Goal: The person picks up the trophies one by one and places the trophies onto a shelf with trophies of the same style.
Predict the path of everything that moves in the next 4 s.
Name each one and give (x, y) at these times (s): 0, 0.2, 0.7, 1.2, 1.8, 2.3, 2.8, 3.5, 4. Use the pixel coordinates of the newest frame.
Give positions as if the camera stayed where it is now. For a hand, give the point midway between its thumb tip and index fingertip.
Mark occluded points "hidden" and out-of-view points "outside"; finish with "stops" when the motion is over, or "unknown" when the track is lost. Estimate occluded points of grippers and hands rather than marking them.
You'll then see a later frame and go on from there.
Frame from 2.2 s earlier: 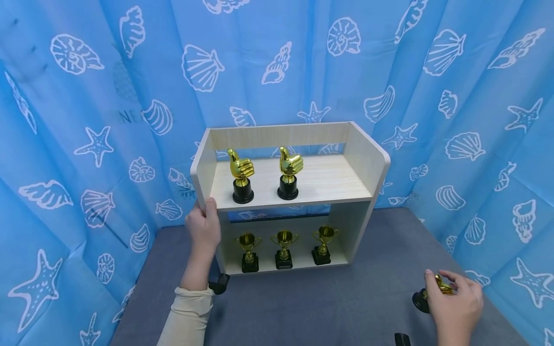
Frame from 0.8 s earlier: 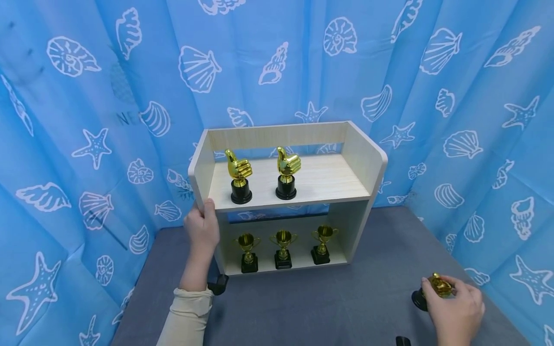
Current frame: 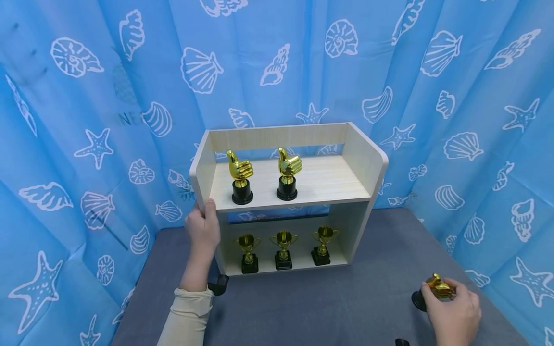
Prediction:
gold thumbs-up trophy with black base: (433, 291) (433, 291) (432, 291) (430, 289) (427, 285) (427, 283) (429, 279) (427, 276) (425, 274)
right hand: (444, 285) (442, 287) (441, 287) (440, 284) (437, 279) (437, 277) (440, 273) (439, 269) (439, 267)

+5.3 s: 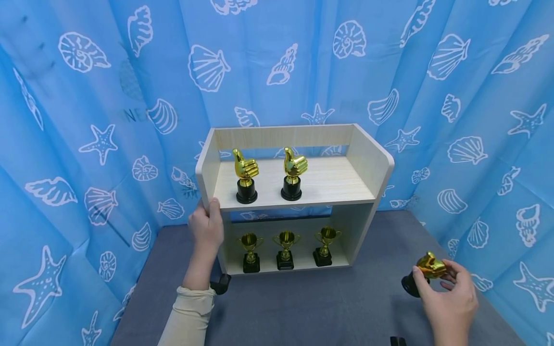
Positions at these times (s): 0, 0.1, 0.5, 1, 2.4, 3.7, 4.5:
gold thumbs-up trophy with black base: (425, 272) (425, 272) (424, 270) (423, 267) (417, 260) (406, 250) (403, 248)
right hand: (436, 264) (436, 264) (434, 261) (433, 257) (427, 249) (416, 241) (412, 239)

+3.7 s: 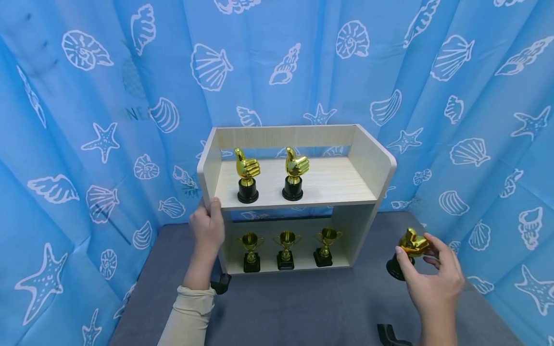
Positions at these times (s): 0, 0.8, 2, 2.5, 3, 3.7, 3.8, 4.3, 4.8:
gold thumbs-up trophy with black base: (408, 252) (405, 249) (399, 242) (397, 239) (393, 237) (389, 232) (389, 232) (388, 227) (383, 223)
right hand: (417, 243) (414, 240) (410, 232) (407, 231) (404, 229) (397, 223) (397, 223) (396, 219) (392, 214)

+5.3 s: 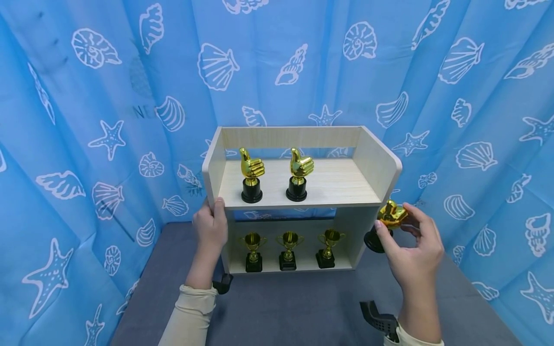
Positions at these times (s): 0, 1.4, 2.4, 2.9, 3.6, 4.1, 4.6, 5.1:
gold thumbs-up trophy with black base: hidden (377, 215) (371, 210) (370, 208) (365, 204) (362, 200) (360, 197) (358, 191)

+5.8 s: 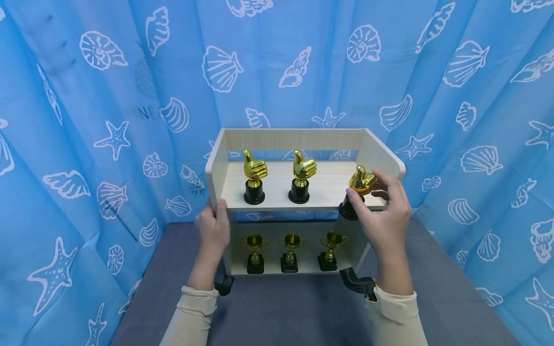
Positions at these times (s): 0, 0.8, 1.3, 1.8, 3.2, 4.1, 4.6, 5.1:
gold thumbs-up trophy with black base: (357, 190) (355, 188) (354, 186) (352, 183) (347, 180) stops
right hand: (367, 182) (364, 179) (364, 177) (361, 175) (357, 172) stops

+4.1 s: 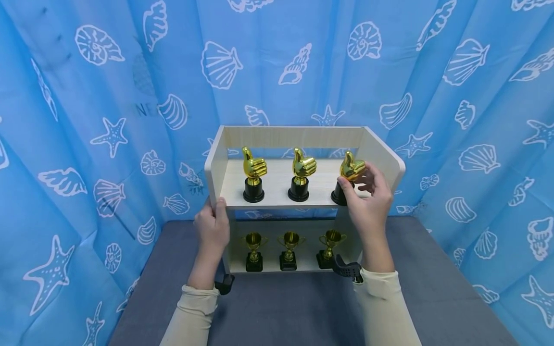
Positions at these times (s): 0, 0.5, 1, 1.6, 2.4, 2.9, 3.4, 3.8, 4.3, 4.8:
right hand: (357, 170) (356, 171) (356, 171) (355, 171) (363, 175) (366, 179) (368, 188) (368, 200) (371, 208) (371, 217)

